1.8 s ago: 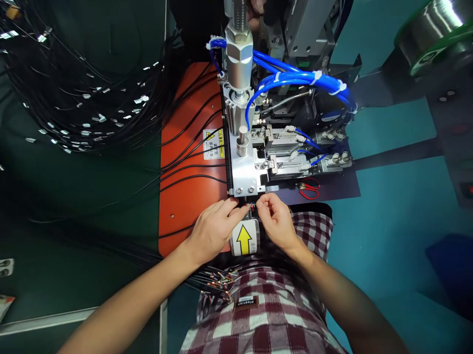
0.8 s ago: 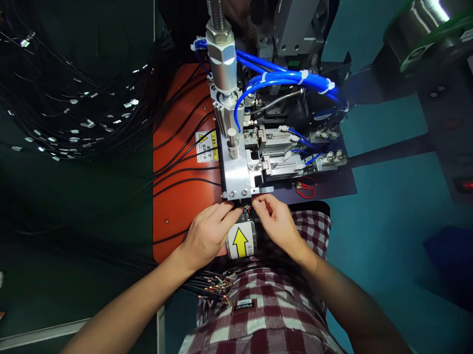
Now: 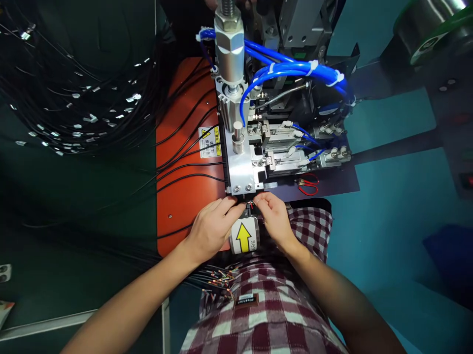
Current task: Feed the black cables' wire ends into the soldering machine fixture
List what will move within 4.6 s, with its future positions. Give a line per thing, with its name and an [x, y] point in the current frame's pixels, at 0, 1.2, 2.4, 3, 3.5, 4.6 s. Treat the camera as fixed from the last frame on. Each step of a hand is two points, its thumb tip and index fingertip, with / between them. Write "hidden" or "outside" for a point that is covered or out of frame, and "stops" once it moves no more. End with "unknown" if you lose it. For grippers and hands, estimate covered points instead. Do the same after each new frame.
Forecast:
left hand: [236, 213]/[245, 206] [234, 215]/[244, 206] [236, 218]/[244, 204] [238, 217]/[247, 203] [231, 221]/[241, 205] [204, 269]/[214, 259]
right hand: [255, 197]/[255, 203] [257, 200]/[259, 205] [257, 195]/[257, 206] [256, 196]/[255, 206] [256, 198]/[255, 204] [275, 214]/[273, 212]

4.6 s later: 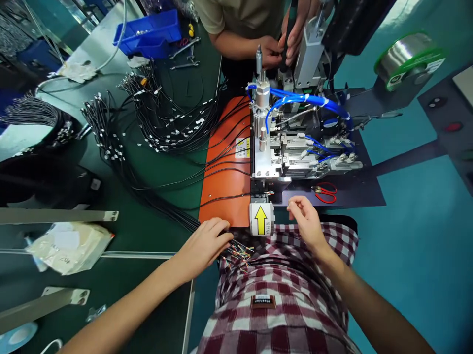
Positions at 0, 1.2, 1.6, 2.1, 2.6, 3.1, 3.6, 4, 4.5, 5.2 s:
black cable with stripped wire ends: hidden [208, 235] [213, 227] [214, 218] [213, 219] stops
left hand: [229, 236]/[237, 232] [246, 245]/[253, 249] [265, 225]/[269, 225] [269, 206]/[272, 208] [266, 206]/[270, 201] [266, 208]/[265, 206] [263, 203]/[260, 210] [266, 209]/[264, 212] [273, 219]/[269, 223] [269, 215]/[265, 220]
right hand: [288, 202]/[287, 203] [279, 221]/[277, 227] [274, 214]/[274, 219] [277, 203]/[276, 210] [274, 211]/[272, 206] [270, 206]/[270, 214] [259, 210]/[261, 218] [263, 213]/[266, 217] [272, 213]/[274, 221] [273, 213]/[273, 218]

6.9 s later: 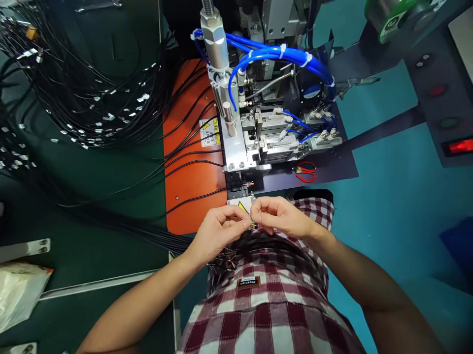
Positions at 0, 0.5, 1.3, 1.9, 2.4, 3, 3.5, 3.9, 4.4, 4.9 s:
black cable with stripped wire ends: [177, 239] [178, 239] [177, 243] [183, 249] [209, 255] [200, 258] [180, 257] [180, 253] [174, 244] [172, 231]
left hand: [252, 220]/[247, 225] [247, 214]/[246, 218] [245, 229]/[253, 225] [242, 265]/[254, 252] [212, 209]/[218, 189] [207, 191]/[213, 174] [245, 273]/[251, 248] [254, 231]/[260, 228] [246, 212]/[241, 210] [226, 194]/[238, 185]
right hand: [251, 216]/[255, 221] [251, 212]/[252, 217] [253, 215]/[258, 225] [251, 241]/[254, 248] [256, 241]/[258, 245] [256, 248]/[260, 253] [260, 239]/[265, 247] [258, 222]/[262, 230] [253, 201]/[257, 209] [251, 180]/[255, 187]

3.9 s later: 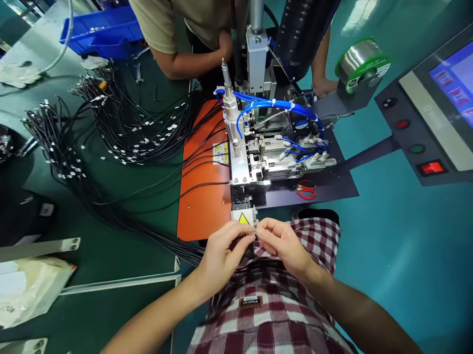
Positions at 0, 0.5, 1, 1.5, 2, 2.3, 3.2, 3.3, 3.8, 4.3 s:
black cable with stripped wire ends: [189, 251] [184, 243] [183, 234] [183, 231] stops
left hand: [252, 237]/[257, 235] [246, 220]/[242, 219] [230, 205]/[241, 198] stops
right hand: [255, 229]/[259, 238] [253, 211]/[257, 219] [252, 193]/[256, 200] [252, 194]/[255, 201] [254, 195]/[255, 201] [254, 196]/[255, 201] [254, 196]/[255, 200] [255, 196]/[255, 197] [255, 196]/[255, 200] [252, 195]/[252, 195]

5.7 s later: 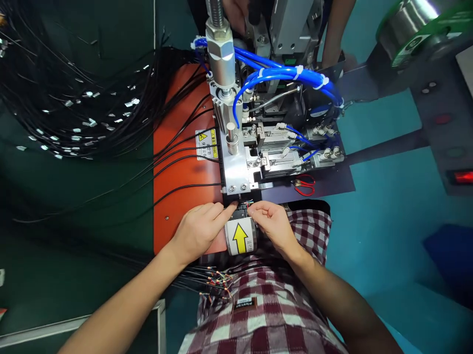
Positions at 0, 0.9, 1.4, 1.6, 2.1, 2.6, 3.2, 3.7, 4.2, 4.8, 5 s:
black cable with stripped wire ends: [160, 256] [161, 255] [159, 256] [159, 257] [161, 255] [174, 256] [175, 255] [173, 258] [163, 225] [165, 219] [163, 218]
left hand: [224, 215]/[234, 205] [224, 214]/[234, 205] [225, 214]/[235, 205] [225, 214]/[235, 205] [225, 214]/[235, 204] [234, 219]/[244, 206] [232, 215]/[244, 204] [230, 217]/[242, 205] [201, 232]/[201, 209] [201, 234]/[203, 211] [202, 234]/[204, 212]
right hand: [248, 210]/[249, 215] [253, 199]/[253, 204] [250, 197]/[251, 206] [250, 196]/[252, 206] [249, 200]/[252, 205] [250, 197]/[252, 205] [251, 197]/[251, 204] [252, 197]/[252, 205] [251, 198]/[251, 203] [263, 197]/[260, 203] [285, 209]/[281, 215]

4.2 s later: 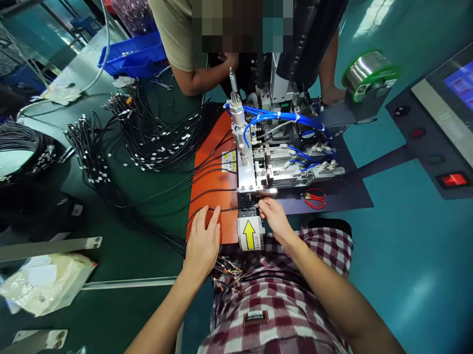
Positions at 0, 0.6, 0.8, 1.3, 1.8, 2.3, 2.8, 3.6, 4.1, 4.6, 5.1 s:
black cable with stripped wire ends: [194, 215] [196, 213] [195, 212] [200, 189] [198, 185] stops
black cable with stripped wire ends: hidden hidden hidden hidden [189, 250] [192, 232] [197, 244] [194, 250] [202, 234] [196, 234] [198, 227]
left hand: [219, 225]/[221, 207] [220, 228]/[222, 209] [220, 228]/[223, 210] [216, 202]/[221, 193] [185, 244]/[198, 239] [237, 246]/[249, 239] [238, 237]/[245, 231] [182, 252]/[197, 246] [193, 237]/[200, 234] [246, 228]/[249, 215] [252, 220]/[257, 221]
right hand: [259, 200]/[260, 207] [269, 201]/[268, 208] [289, 215]/[288, 221] [301, 228]/[301, 234] [292, 229]/[293, 237] [272, 220]/[266, 229] [258, 226]/[258, 229] [246, 228]/[249, 234] [256, 231]/[257, 232] [253, 224]/[250, 221] [260, 217]/[259, 221]

